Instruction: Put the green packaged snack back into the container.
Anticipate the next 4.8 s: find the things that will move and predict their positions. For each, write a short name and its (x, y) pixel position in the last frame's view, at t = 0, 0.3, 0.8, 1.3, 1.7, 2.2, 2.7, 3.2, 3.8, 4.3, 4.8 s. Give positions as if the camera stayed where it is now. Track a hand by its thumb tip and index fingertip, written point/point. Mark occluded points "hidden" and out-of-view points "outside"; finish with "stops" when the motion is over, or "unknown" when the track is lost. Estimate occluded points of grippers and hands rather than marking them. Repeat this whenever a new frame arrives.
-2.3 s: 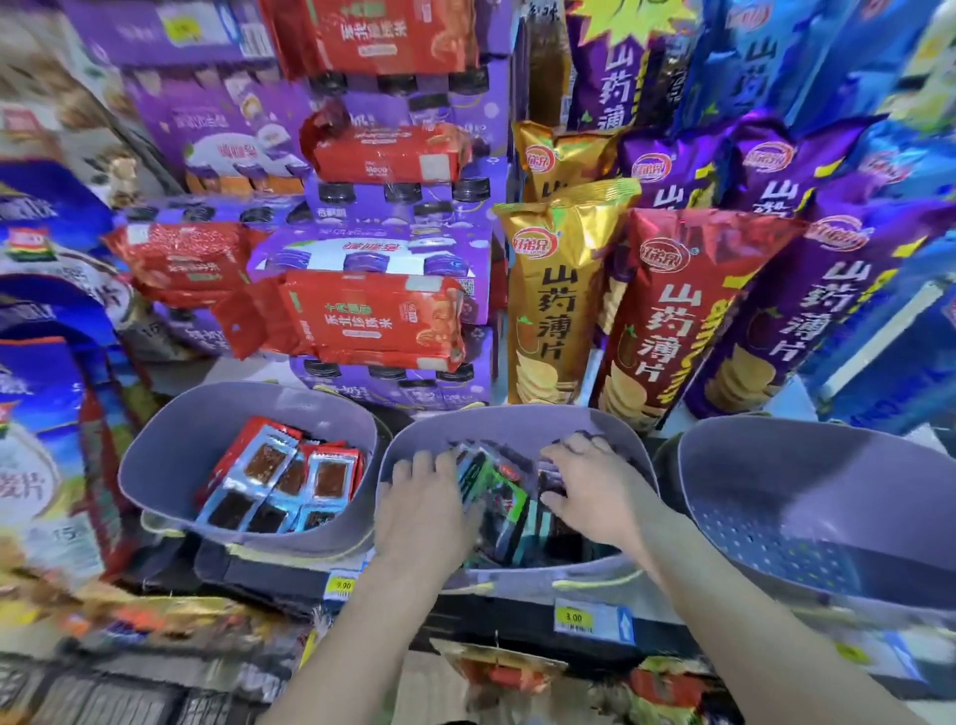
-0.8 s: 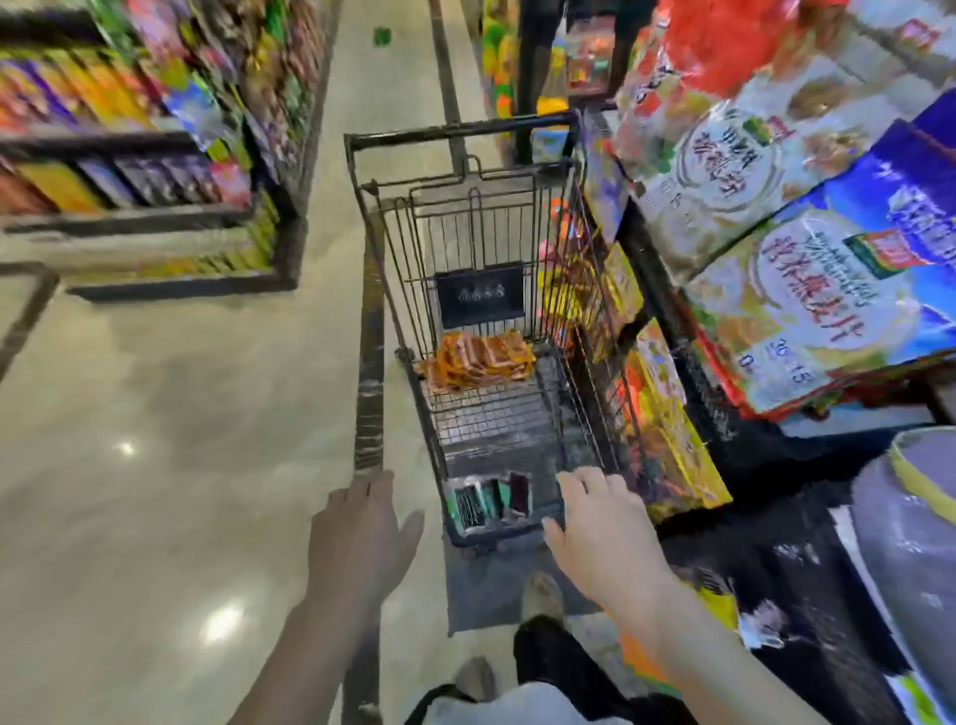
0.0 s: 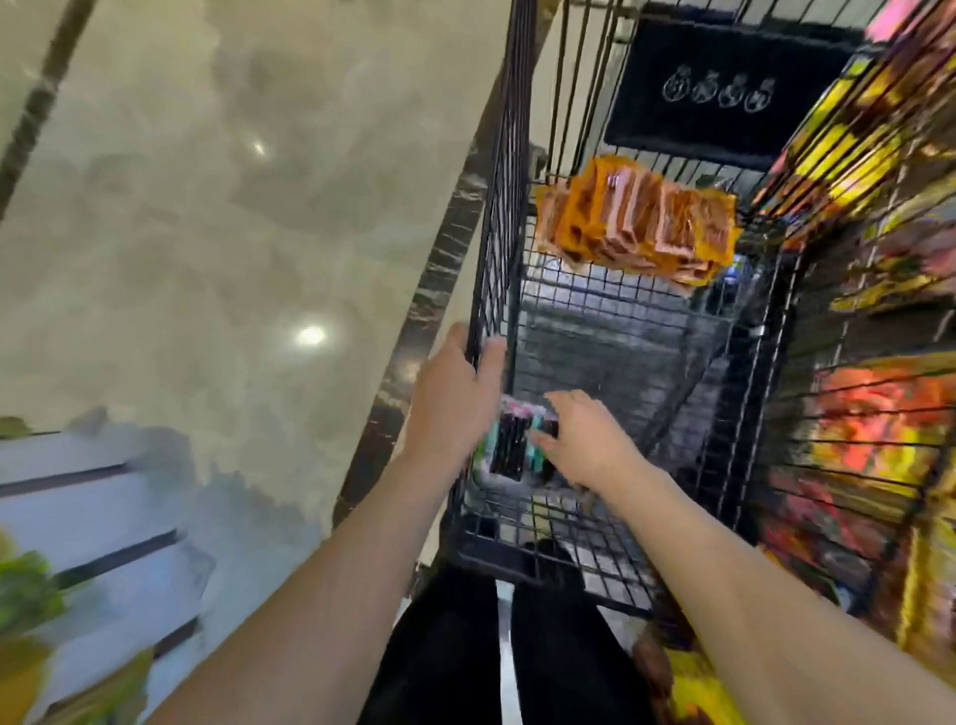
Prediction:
stack of green-edged dark snack packets: (515, 445) (505, 446) (511, 449) (595, 435) (599, 444) (537, 417) (532, 408) (553, 420) (559, 428) (505, 386) (465, 376)
left hand: (496, 329)/(477, 319) (485, 332)/(495, 334) (485, 332)/(499, 331) (554, 383)/(508, 316) (606, 458)/(599, 452) (547, 427)/(546, 416) (542, 418)/(541, 409) (560, 434)/(563, 414) (581, 455)/(579, 435) (518, 408)/(514, 377) (482, 390)/(475, 366)
right hand: (530, 432)/(550, 401) (503, 436)/(518, 400) (517, 444)/(524, 429) (616, 430)/(616, 402) (611, 436)/(610, 407) (591, 463)/(605, 409) (576, 474)/(572, 423) (629, 455)/(619, 420) (590, 435)/(586, 393) (585, 385)/(583, 367) (564, 459)/(567, 425)

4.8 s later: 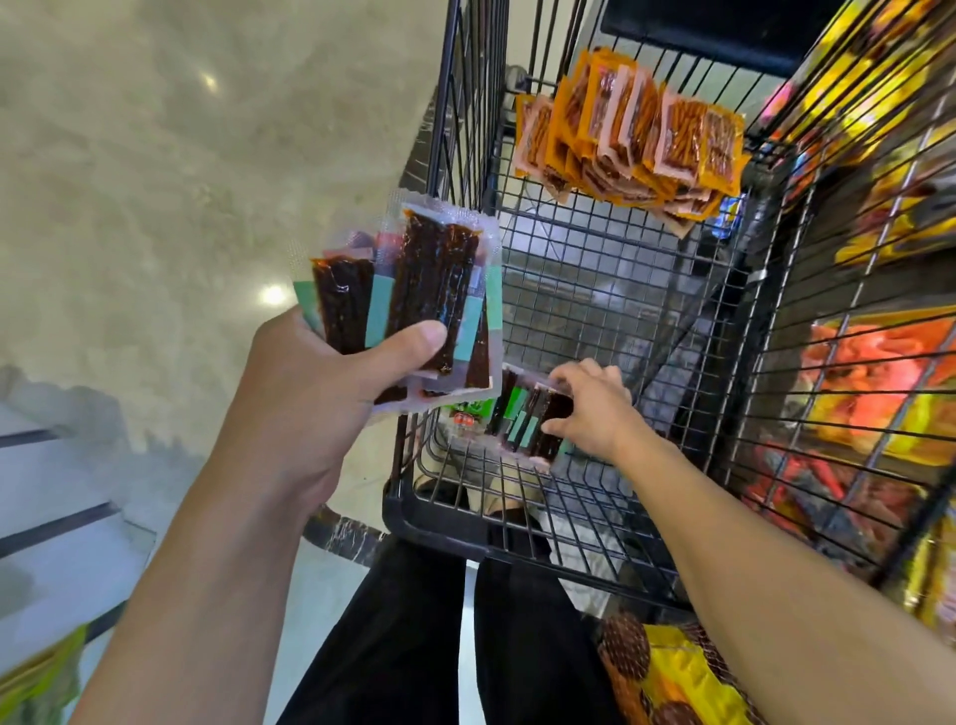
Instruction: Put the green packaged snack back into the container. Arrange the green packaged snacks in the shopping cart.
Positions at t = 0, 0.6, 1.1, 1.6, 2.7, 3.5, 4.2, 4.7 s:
small bunch of green-edged dark snack packets: (530, 417) (618, 438) hidden hidden hidden outside hidden hidden
right hand: (540, 422)/(544, 384) (607, 420)/(632, 395) unknown

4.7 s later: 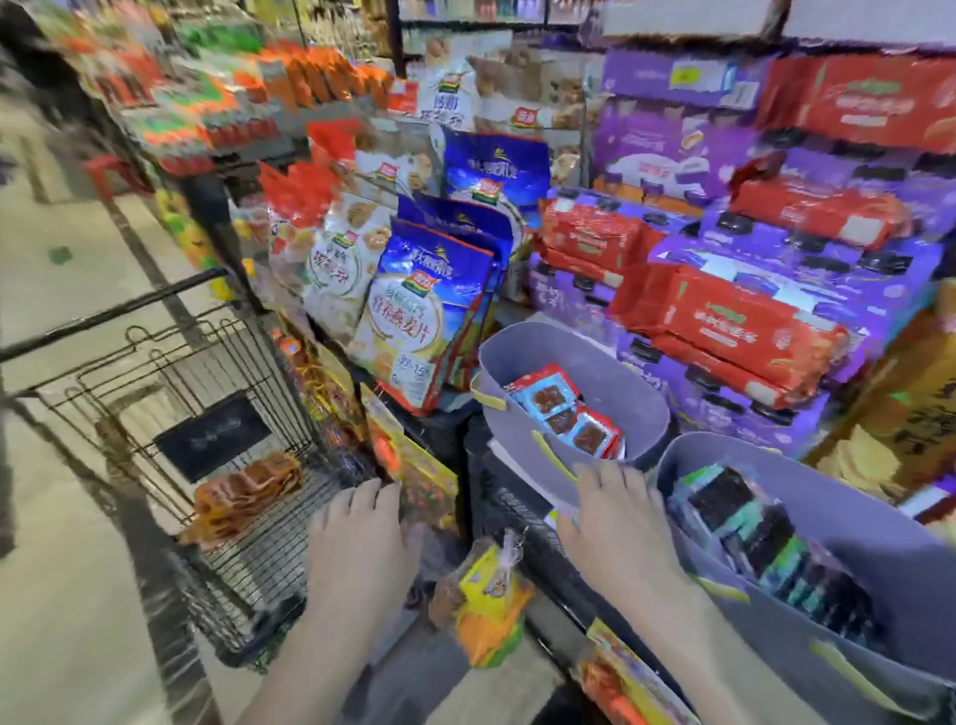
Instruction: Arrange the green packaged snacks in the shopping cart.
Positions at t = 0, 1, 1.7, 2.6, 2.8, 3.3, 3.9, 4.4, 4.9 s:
bunch of dark snack packets with green front label: (259, 631) (259, 631) (270, 633) (291, 570) (269, 548) (216, 548) (153, 596) stops
left hand: (421, 513)/(397, 480) (154, 590)/(133, 604) (178, 600)/(178, 584) (181, 583)/(184, 582) (184, 565)/(136, 586) (227, 541)/(205, 541) (174, 591)/(143, 592) stops
right hand: (553, 510)/(575, 472) (254, 548)/(270, 526) (254, 638)/(279, 590) (287, 570)/(286, 558) (271, 547)/(265, 538) (215, 545)/(208, 534) (283, 629)/(268, 601) (281, 641)/(261, 624) (278, 640)/(257, 625)

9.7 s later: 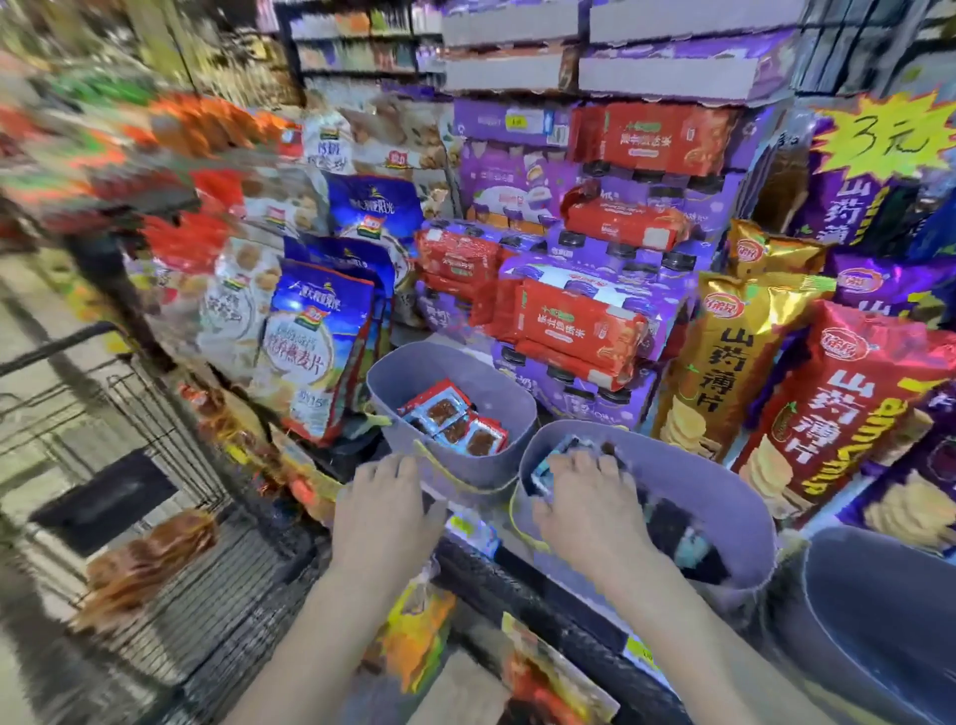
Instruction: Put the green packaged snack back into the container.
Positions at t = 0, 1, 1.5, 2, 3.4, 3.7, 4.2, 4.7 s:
stack of orange snack packets: (152, 561) (152, 561) (152, 561) (152, 561) (135, 522) (130, 533) (130, 585) (133, 595)
left hand: (446, 493)/(416, 452) outside outside outside (4, 551)/outside (73, 516)/(98, 536) (114, 553)/(108, 561) (114, 564)/(107, 573)
right hand: (534, 490)/(552, 457) (79, 609)/(112, 570) (78, 542)/(97, 522) (93, 566)/(120, 547) (120, 523)/(114, 524) (119, 528)/(105, 532) (120, 545)/(122, 546) (177, 540)/(186, 529)

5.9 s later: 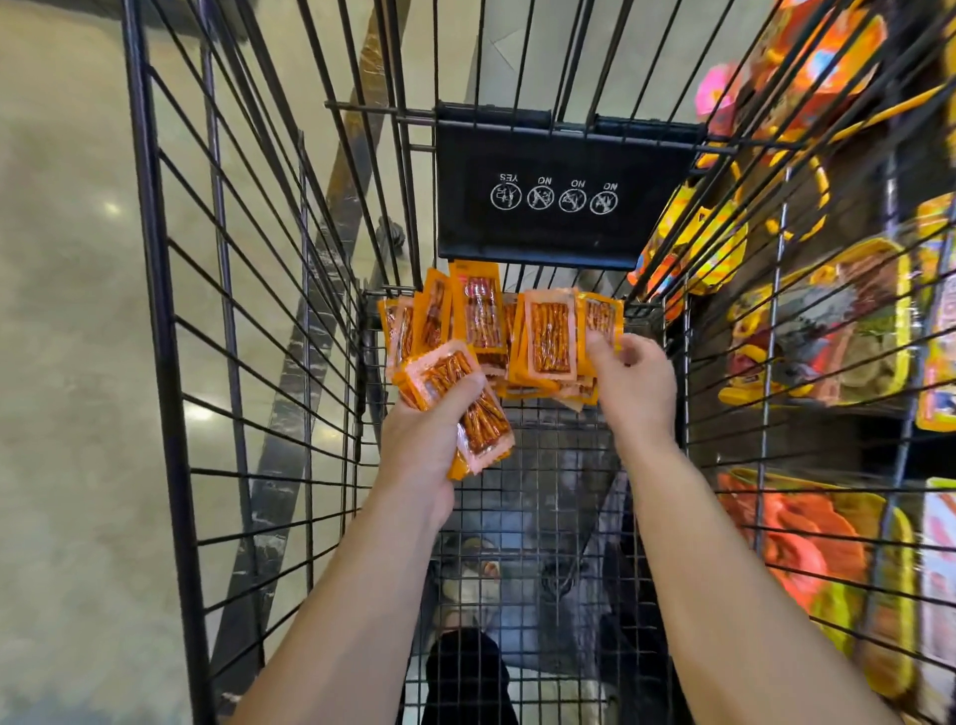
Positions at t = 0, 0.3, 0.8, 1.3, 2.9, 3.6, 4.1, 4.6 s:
small bunch of orange snack packets: (599, 333) (607, 333) (549, 336) (558, 344) hidden hidden hidden hidden
right hand: (593, 331)/(603, 335) (593, 338)/(600, 350) (544, 333)/(554, 343) (550, 351)/(547, 343) unknown

